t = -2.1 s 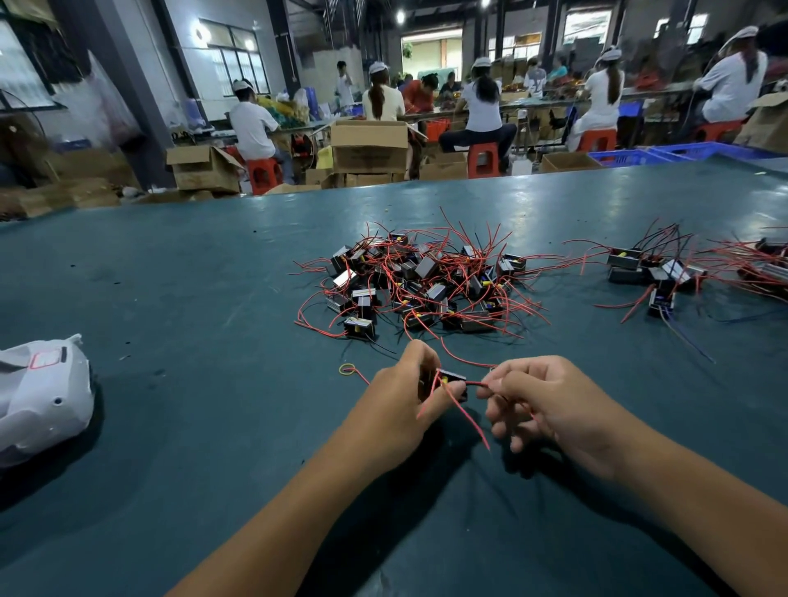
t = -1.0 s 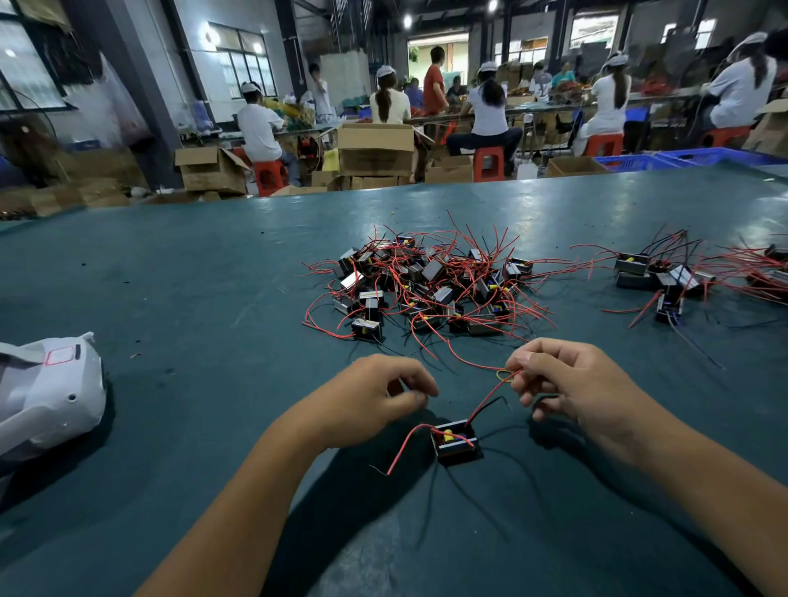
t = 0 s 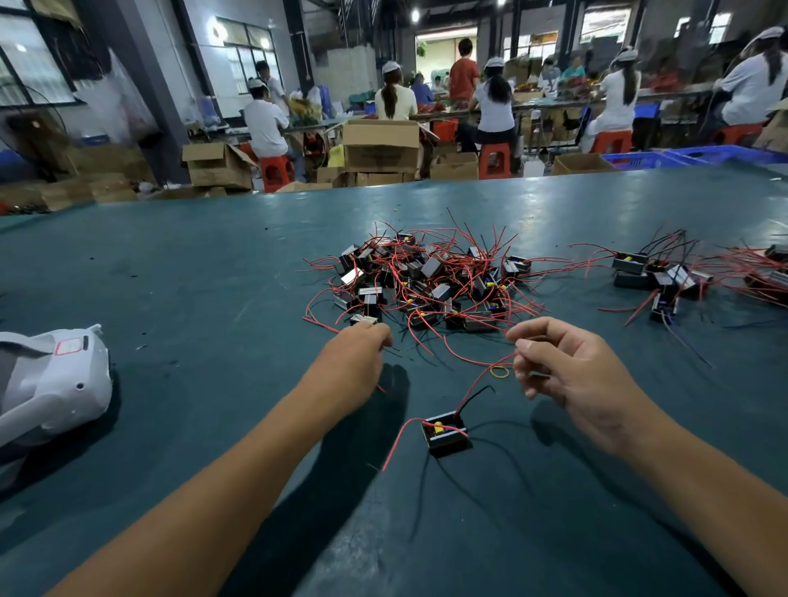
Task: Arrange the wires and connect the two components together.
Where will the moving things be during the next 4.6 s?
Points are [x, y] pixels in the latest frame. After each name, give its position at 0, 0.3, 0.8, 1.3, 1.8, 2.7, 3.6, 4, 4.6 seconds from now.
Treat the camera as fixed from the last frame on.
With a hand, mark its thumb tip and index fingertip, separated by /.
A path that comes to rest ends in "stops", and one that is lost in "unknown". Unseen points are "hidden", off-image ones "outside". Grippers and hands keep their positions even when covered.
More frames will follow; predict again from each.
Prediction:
black module with red and black wires: [446, 433] [446, 432] [423, 436] [416, 439] [407, 446] [409, 452] [399, 448] stops
left hand: [368, 345]/[386, 336] [364, 319]/[384, 311] [481, 370]/[479, 380] [481, 377]/[481, 387] [472, 388]/[473, 400] [479, 398]/[480, 409] [464, 395]/[465, 404] [469, 398]/[467, 406] [466, 383]/[463, 395]
right hand: [517, 346]/[507, 342] [520, 355]/[505, 342] [514, 362]/[502, 350] [501, 378]/[501, 378] [502, 398]/[497, 401] [509, 396]/[511, 403] [485, 392]/[491, 398] [488, 385]/[496, 400] [466, 421]/[472, 402]

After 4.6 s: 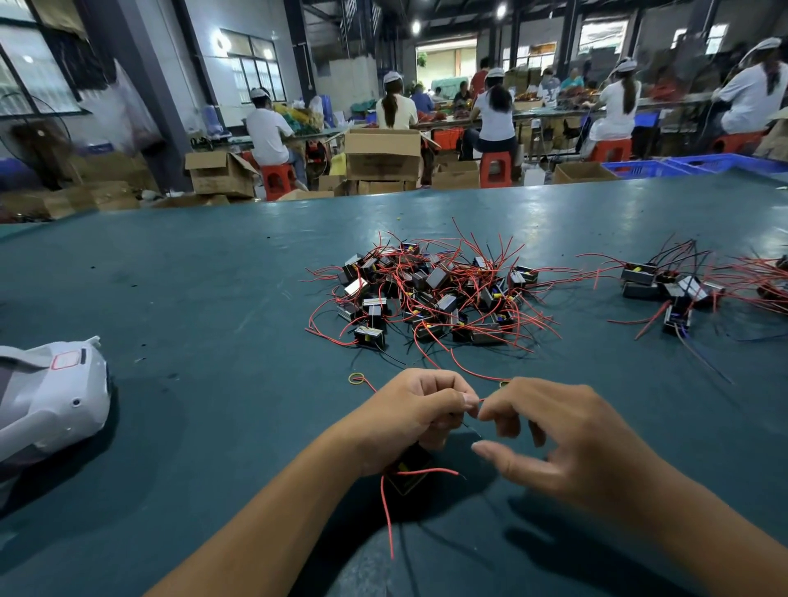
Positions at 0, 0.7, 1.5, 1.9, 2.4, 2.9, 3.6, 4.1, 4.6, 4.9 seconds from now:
black module with red and black wires: [369, 336] [369, 336] [395, 293] [394, 311] [354, 315] [482, 352] [538, 343] [667, 329] [661, 359] [646, 369]
left hand: [476, 400]/[473, 413] [370, 351]/[386, 338] [397, 289]/[399, 280] [392, 311]/[396, 313] [353, 304]/[356, 313] [474, 347]/[467, 347] [401, 323]/[410, 327] [366, 355]/[377, 357] [364, 354]/[375, 358] [373, 359]/[382, 362]
right hand: [478, 442]/[484, 421] [505, 389]/[509, 410] [496, 394]/[506, 413] [498, 395]/[508, 414] [496, 396]/[507, 417] [498, 370]/[486, 379] [537, 347]/[536, 362] [659, 323]/[683, 347] [659, 344]/[699, 373] [642, 356]/[677, 377]

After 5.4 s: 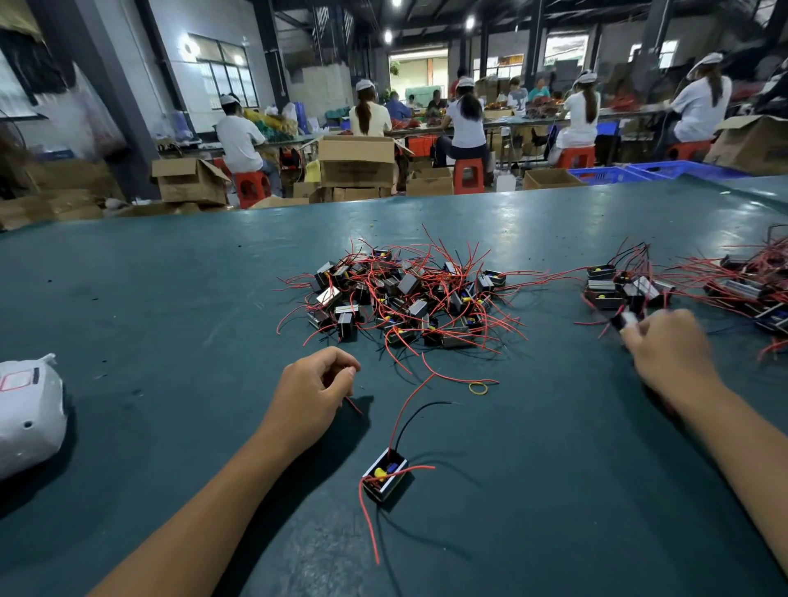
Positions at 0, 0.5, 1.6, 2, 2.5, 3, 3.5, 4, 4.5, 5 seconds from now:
black module with red and black wires: [625, 324] [595, 325] [549, 386] hidden hidden hidden hidden hidden hidden hidden
black module with red and black wires: [347, 327] [347, 327] [349, 316] [358, 320] [447, 349] [469, 373] [487, 368] [483, 369] [486, 368] [489, 373]
left hand: [346, 370]/[357, 373] [348, 365]/[356, 369] [338, 278]/[323, 292] [343, 311]/[367, 320] [429, 332]/[467, 375] [459, 352]/[483, 404] [439, 355]/[451, 370] [467, 383]/[472, 381] [453, 384]/[465, 376] [456, 388]/[468, 378]
right hand: [627, 318]/[642, 346] [596, 318]/[610, 335] [553, 369]/[576, 381] [518, 358]/[527, 365] [478, 358]/[454, 361] [480, 367]/[465, 375] [488, 359]/[484, 374] [487, 366]/[477, 381] [476, 368]/[473, 377] [485, 372]/[480, 378]

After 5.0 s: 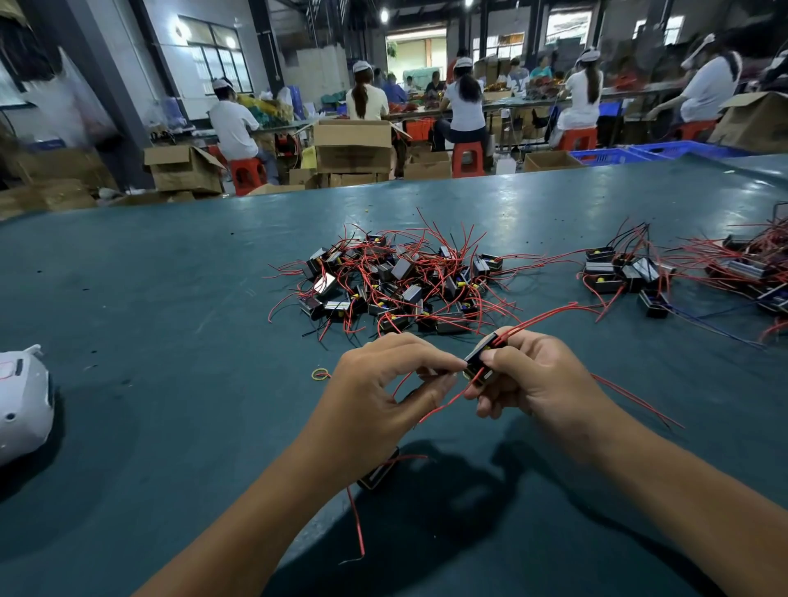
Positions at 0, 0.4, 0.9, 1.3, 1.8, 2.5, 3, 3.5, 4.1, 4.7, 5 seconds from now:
black module with red and black wires: [483, 357] [490, 356] [493, 354] [498, 347] [506, 344] [510, 343] [504, 348] [504, 349] [504, 348] [543, 420] [531, 435]
left hand: [449, 374]/[461, 363] [439, 363]/[444, 356] [420, 347]/[416, 348] [410, 340]/[406, 347] [399, 343]/[406, 344] [407, 344]/[403, 367] [399, 342]/[402, 358] [399, 345]/[405, 356] [394, 347]/[408, 356] [441, 396]/[441, 400] [444, 391]/[446, 396]
right hand: [480, 357]/[475, 363] [487, 353]/[485, 363] [491, 350]/[488, 363] [497, 343]/[496, 355] [506, 339]/[504, 350] [509, 335]/[506, 348] [504, 344]/[500, 355] [504, 344]/[499, 356] [504, 342]/[497, 358] [538, 404]/[584, 432] [528, 344]/[515, 350]

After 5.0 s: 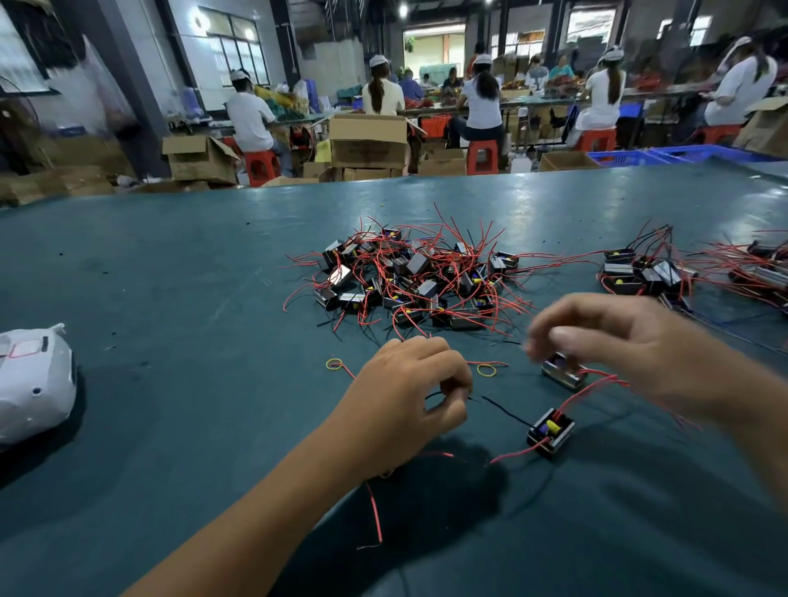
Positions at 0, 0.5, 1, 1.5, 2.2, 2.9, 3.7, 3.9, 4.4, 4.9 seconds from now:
left hand: [462, 385]/[463, 391] [454, 378]/[453, 385] [469, 379]/[467, 377] [466, 378]/[461, 381] [477, 384]/[468, 378] [497, 461]/[501, 421] [495, 452]/[483, 435] [493, 435]/[478, 421] [481, 404]/[472, 409] [435, 323]/[427, 339]
right hand: [551, 341]/[536, 346] [482, 388]/[486, 394] [483, 385]/[488, 394] [482, 383]/[489, 393] [478, 387]/[485, 399] [496, 366]/[500, 376] [524, 364]/[521, 381] [492, 434]/[488, 430] [485, 409]/[497, 422] [500, 386]/[511, 398]

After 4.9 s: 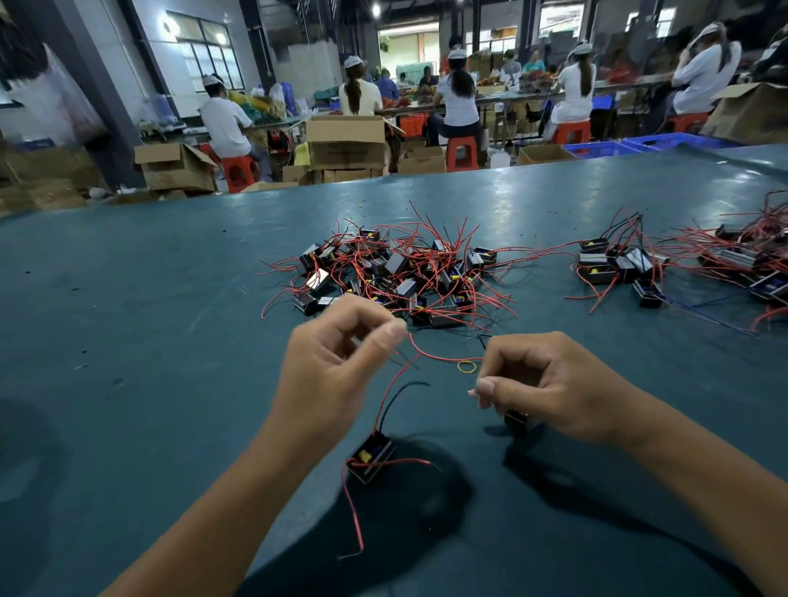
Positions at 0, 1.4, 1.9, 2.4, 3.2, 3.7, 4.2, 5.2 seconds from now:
black module with red and black wires: [369, 457] [376, 461] [378, 463] [377, 458] [377, 457] [376, 458] [375, 450] [394, 469]
black module with red and black wires: [521, 420] [492, 426] [490, 425] [496, 423] [508, 425] [510, 425] [492, 395] [504, 389]
left hand: [405, 326]/[399, 342] [433, 376]/[433, 384] [435, 377]/[436, 385] [417, 359]/[420, 378] [401, 422]/[402, 419] [392, 419]/[387, 425] [391, 423]/[386, 424] [406, 468]/[400, 450]
right hand: [475, 384]/[487, 395] [451, 370]/[445, 374] [463, 369]/[446, 373] [464, 360]/[452, 370] [490, 337]/[483, 369] [503, 453]/[491, 412] [495, 420]/[472, 371] [492, 368]/[496, 342]

